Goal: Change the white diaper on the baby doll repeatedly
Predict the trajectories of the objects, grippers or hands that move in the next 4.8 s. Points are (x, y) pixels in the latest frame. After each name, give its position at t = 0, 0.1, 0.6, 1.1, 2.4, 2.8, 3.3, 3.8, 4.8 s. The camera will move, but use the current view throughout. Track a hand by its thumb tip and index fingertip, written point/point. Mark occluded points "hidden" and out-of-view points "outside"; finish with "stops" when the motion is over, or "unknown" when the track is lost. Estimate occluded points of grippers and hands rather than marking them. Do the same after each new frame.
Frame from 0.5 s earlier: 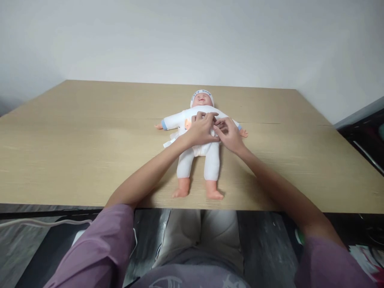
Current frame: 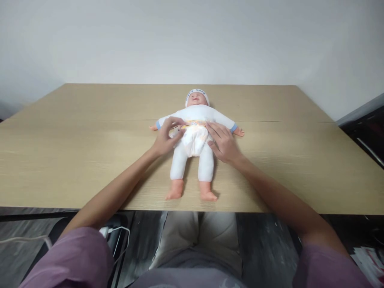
left hand: (185, 129)/(184, 124) (176, 135)/(175, 130) (171, 141)/(164, 145) (188, 117)/(185, 127) (190, 156)/(183, 157) (191, 155)/(183, 159) (189, 154)/(185, 156) (190, 154)/(184, 150) (188, 148)/(186, 150)
right hand: (208, 141)/(203, 124) (209, 140)/(203, 124) (181, 128)/(184, 128) (182, 131)/(182, 118) (202, 156)/(203, 155) (199, 161)/(199, 156) (195, 163)/(198, 156) (198, 157)/(203, 152) (203, 150)/(210, 151)

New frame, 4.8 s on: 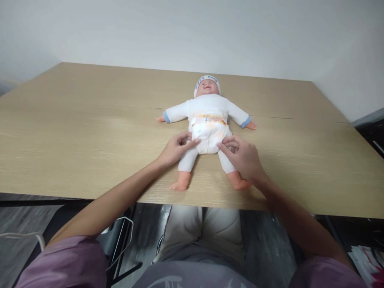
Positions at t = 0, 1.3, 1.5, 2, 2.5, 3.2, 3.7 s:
baby doll in white outfit: (208, 123) (208, 123) (208, 123) (208, 127) (254, 254) outside outside
white diaper with orange print: (209, 134) (210, 133) (209, 133) (212, 136) (280, 267) outside outside
left hand: (201, 141)/(197, 143) (196, 144)/(192, 139) (185, 134)/(182, 129) (187, 116)/(176, 112) (186, 232)/(178, 216) outside outside
right hand: (217, 144)/(223, 146) (225, 146)/(224, 145) (234, 132)/(235, 128) (231, 118)/(232, 109) (261, 174)/(255, 157) (238, 264)/(231, 246) (245, 256)/(240, 255)

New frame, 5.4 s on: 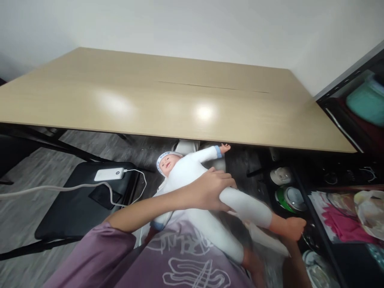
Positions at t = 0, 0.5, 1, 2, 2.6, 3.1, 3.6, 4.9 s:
baby doll in white outfit: (201, 192) (202, 201) (201, 200) (194, 205) (208, 150) (204, 144) (200, 113) (201, 88)
white diaper with orange print: hidden (219, 159) (215, 155) (211, 152) stops
left hand: (233, 211)/(234, 194) (226, 224)/(230, 211) (226, 222)/(230, 210) (163, 208)/(157, 194) (179, 144)/(176, 129) (177, 129)/(168, 124) (179, 100)/(169, 100) (168, 75)/(169, 76)

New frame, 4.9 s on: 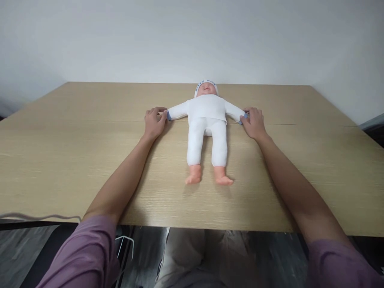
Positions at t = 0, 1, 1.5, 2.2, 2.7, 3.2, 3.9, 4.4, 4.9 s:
white diaper with orange print: (241, 276) (241, 276) (236, 257) outside (231, 283) (219, 270) (214, 233) (213, 220) (215, 216)
left hand: (165, 112)/(167, 111) (153, 169)/(164, 142) (229, 248)/(225, 246) outside outside/(214, 281) (213, 271)/(207, 261) (194, 250)/(196, 248) (199, 163)/(228, 158) (226, 164)/(235, 159)

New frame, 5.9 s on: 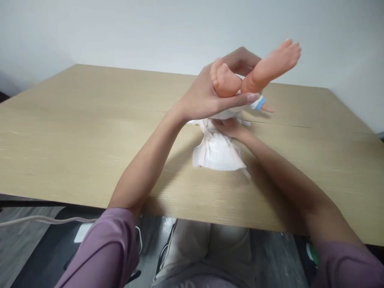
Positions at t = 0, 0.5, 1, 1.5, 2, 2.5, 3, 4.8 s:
baby doll in white outfit: (234, 92) (227, 103) (226, 114) (220, 118) (220, 115) (221, 115) (222, 115) (219, 133)
white diaper with orange print: (218, 163) (217, 146) (216, 148) (216, 148) (216, 148) (216, 148) (216, 148) (216, 134)
left hand: (264, 93)/(262, 80) (258, 114)/(258, 91) (243, 151)/(251, 131) (194, 158)/(204, 146) (189, 156)/(205, 150) (188, 153)/(206, 150) (197, 155)/(205, 150) (206, 113)/(201, 119)

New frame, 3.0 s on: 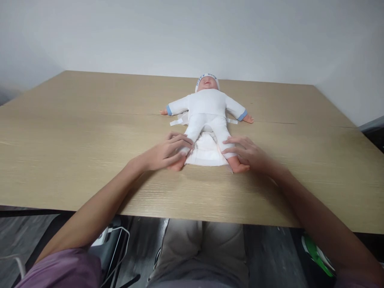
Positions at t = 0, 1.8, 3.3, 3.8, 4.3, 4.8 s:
baby doll in white outfit: (208, 117) (205, 134) stops
white diaper with orange print: (207, 147) (207, 135) (202, 136) stops
left hand: (186, 156)/(194, 151) (194, 115)/(190, 121) (228, 137)/(223, 125) (227, 138)/(223, 121) (224, 137)/(223, 115) (182, 131)/(180, 125)
right hand: (238, 153)/(224, 155) (222, 117)/(220, 123) (230, 140)/(240, 142) (232, 122)/(238, 131) (222, 132)/(216, 125) (221, 143)/(216, 123)

